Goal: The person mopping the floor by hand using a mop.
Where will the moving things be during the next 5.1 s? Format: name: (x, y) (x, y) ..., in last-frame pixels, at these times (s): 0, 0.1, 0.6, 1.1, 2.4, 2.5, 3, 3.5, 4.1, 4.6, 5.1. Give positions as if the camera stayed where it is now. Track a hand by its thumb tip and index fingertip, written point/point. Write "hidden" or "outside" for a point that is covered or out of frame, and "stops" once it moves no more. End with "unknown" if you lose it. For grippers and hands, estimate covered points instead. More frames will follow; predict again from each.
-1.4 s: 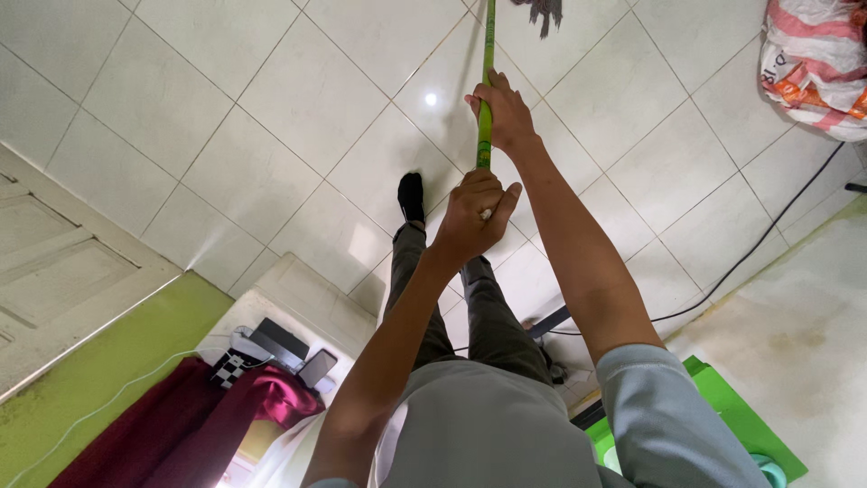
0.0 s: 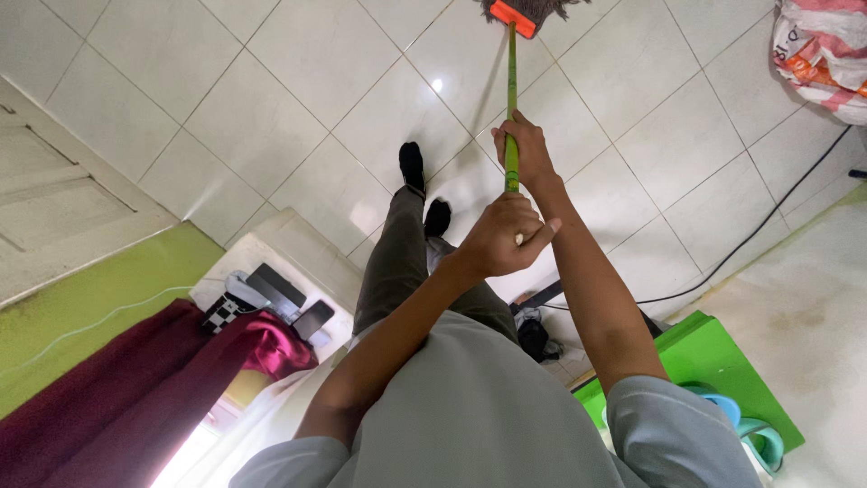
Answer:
mop with green handle: (512, 106) (515, 121) (521, 152) (541, 159) (527, 147) (527, 146) (522, 146) (518, 124) (515, 164) (516, 157) (523, 141)
left hand: (554, 223)/(519, 243) (566, 243)/(526, 260) (582, 283)/(542, 298) (622, 292)/(579, 306) (596, 237)/(549, 257) (595, 236)/(547, 256) (599, 253)/(557, 273) (591, 209)/(551, 235) (609, 268)/(568, 285) (613, 260)/(577, 282) (601, 250)/(558, 272)
right hand: (498, 132)/(504, 141) (502, 145)/(507, 155) (510, 168)/(518, 179) (528, 169)/(534, 186) (514, 144)/(530, 161) (514, 144)/(528, 159) (514, 145)/(528, 160) (511, 115)/(527, 134) (513, 153)/(518, 165) (513, 148)/(521, 160) (520, 137)/(525, 146)

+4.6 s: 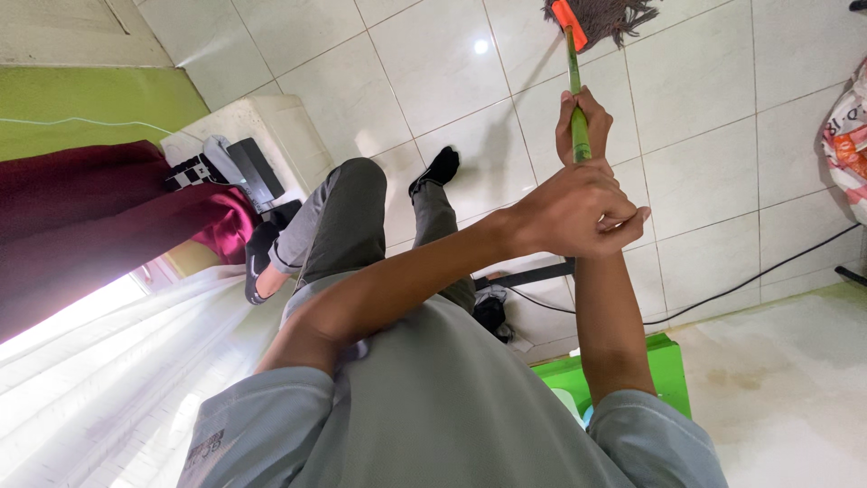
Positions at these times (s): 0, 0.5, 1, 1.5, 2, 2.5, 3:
mop with green handle: (576, 89) (591, 74) (590, 73) (572, 103) (570, 93) (578, 90) (592, 60)
left hand: (648, 222)/(596, 236) (634, 212)/(578, 222) (628, 208)/(576, 215) (631, 260)/(575, 266) (640, 238)/(583, 247) (653, 236)/(597, 247) (656, 188)/(599, 199)
right hand: (567, 92)/(569, 110) (581, 80)/(581, 94) (577, 78)/(580, 96) (563, 116)/(564, 118) (562, 100)/(562, 113) (570, 95)/(569, 106) (582, 64)/(582, 81)

